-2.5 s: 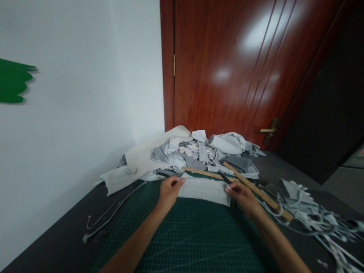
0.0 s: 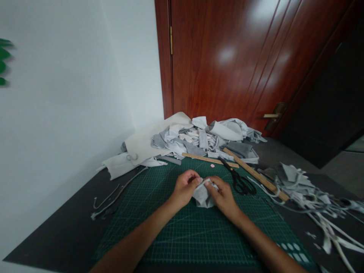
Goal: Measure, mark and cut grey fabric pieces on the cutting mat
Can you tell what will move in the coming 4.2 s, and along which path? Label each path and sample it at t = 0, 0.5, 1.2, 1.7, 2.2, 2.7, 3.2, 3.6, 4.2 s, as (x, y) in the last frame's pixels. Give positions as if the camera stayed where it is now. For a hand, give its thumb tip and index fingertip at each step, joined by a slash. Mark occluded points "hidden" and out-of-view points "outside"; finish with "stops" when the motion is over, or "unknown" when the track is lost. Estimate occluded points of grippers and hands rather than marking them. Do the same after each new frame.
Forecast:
light grey fabric strip: (202, 195) (202, 200) (203, 200) (204, 201) (202, 197) (204, 200) (205, 200) (204, 201) (201, 184)
left hand: (203, 178)/(200, 180) (204, 181)/(203, 179) (205, 183)/(207, 184) (204, 183)/(204, 183) (200, 177)/(200, 179) (208, 183)/(207, 183) (210, 186)/(207, 184) (206, 185)/(207, 186) (186, 166)/(185, 170)
right hand: (206, 183)/(204, 188) (203, 185)/(202, 194) (203, 183)/(205, 192) (203, 183)/(203, 188) (204, 184)/(203, 187) (206, 182)/(207, 191) (206, 184)/(205, 190) (206, 184)/(206, 192) (213, 176)/(213, 173)

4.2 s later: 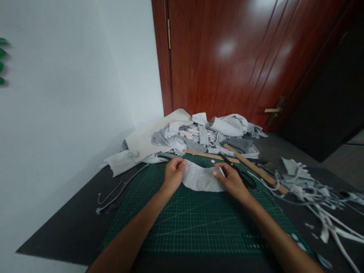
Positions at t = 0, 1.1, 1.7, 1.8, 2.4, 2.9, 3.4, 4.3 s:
light grey fabric strip: (201, 179) (193, 168) (195, 168) (195, 168) (195, 167) (195, 167) stops
left hand: (186, 162)/(186, 166) (166, 154)/(167, 156) (168, 154)/(168, 155) (168, 154)/(168, 155) (169, 154)/(169, 155) (169, 154)/(169, 156) (170, 154)/(169, 156) (172, 155)/(172, 156)
right hand: (213, 172)/(213, 168) (217, 167)/(220, 170) (218, 166)/(219, 171) (219, 165)/(220, 171) (219, 166)/(222, 168) (219, 167)/(225, 167) (223, 165)/(228, 165) (223, 165)/(226, 165)

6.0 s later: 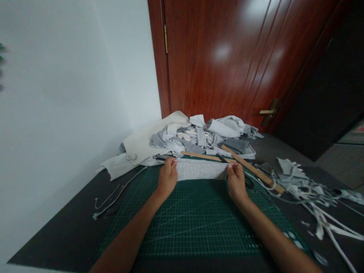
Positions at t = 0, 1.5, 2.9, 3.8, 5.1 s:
light grey fabric strip: (202, 170) (203, 170) (199, 174) (201, 191) (201, 194)
left hand: (175, 163)/(176, 163) (175, 160)/(175, 161) (174, 161)/(174, 164) (202, 178)/(203, 181) (204, 178)/(203, 184)
right hand: (230, 164)/(228, 166) (232, 164)/(231, 163) (223, 167)/(223, 168) (206, 180)/(205, 182) (207, 181)/(202, 178)

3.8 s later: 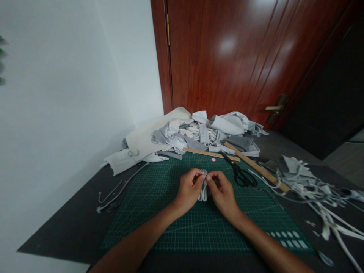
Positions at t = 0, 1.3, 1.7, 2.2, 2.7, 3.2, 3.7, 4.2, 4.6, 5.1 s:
light grey fabric strip: (203, 188) (203, 191) (204, 192) (205, 194) (207, 195) (207, 195) (209, 198) (209, 195) stops
left hand: (204, 175)/(205, 178) (207, 175)/(205, 181) (206, 176)/(206, 181) (207, 179)/(207, 182) (209, 177)/(208, 181) (210, 177)/(210, 182) (216, 192)/(212, 186) (211, 180)/(211, 182) stops

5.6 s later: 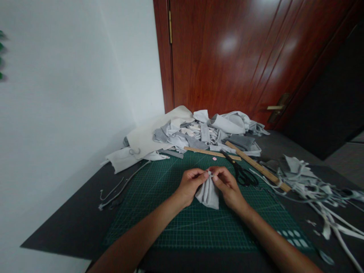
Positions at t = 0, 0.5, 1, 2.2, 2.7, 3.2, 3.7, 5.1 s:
light grey fabric strip: (208, 193) (206, 193) (208, 195) (209, 196) (209, 194) (208, 195) (209, 197) (220, 174)
left hand: (211, 175)/(210, 179) (211, 174)/(210, 178) (213, 177)/(211, 179) (212, 178)/(212, 180) (211, 176)/(211, 180) (209, 175)/(210, 179) (211, 176)/(207, 181) (225, 197)/(217, 196)
right hand: (214, 176)/(213, 179) (213, 181)/(212, 183) (212, 176)/(212, 179) (211, 176)/(210, 172) (211, 176)/(212, 176) (209, 178)/(210, 179) (208, 179)/(209, 182) (234, 162)/(232, 166)

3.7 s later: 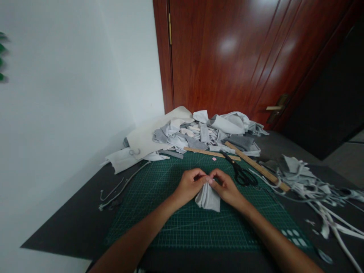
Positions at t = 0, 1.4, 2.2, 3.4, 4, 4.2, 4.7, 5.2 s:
light grey fabric strip: (208, 197) (219, 174) (210, 183) (209, 192) (209, 191) (209, 191) (208, 194) (208, 194)
left hand: (210, 176)/(206, 181) (225, 197)/(216, 196) (206, 172)/(202, 165) (206, 177)/(210, 180) (206, 177)/(209, 180) (208, 177)/(208, 177) (212, 181)/(210, 179) (212, 181)/(208, 180)
right hand: (208, 179)/(209, 182) (234, 162)/(232, 166) (218, 169)/(218, 173) (214, 176)/(213, 177) (213, 176)/(212, 177) stops

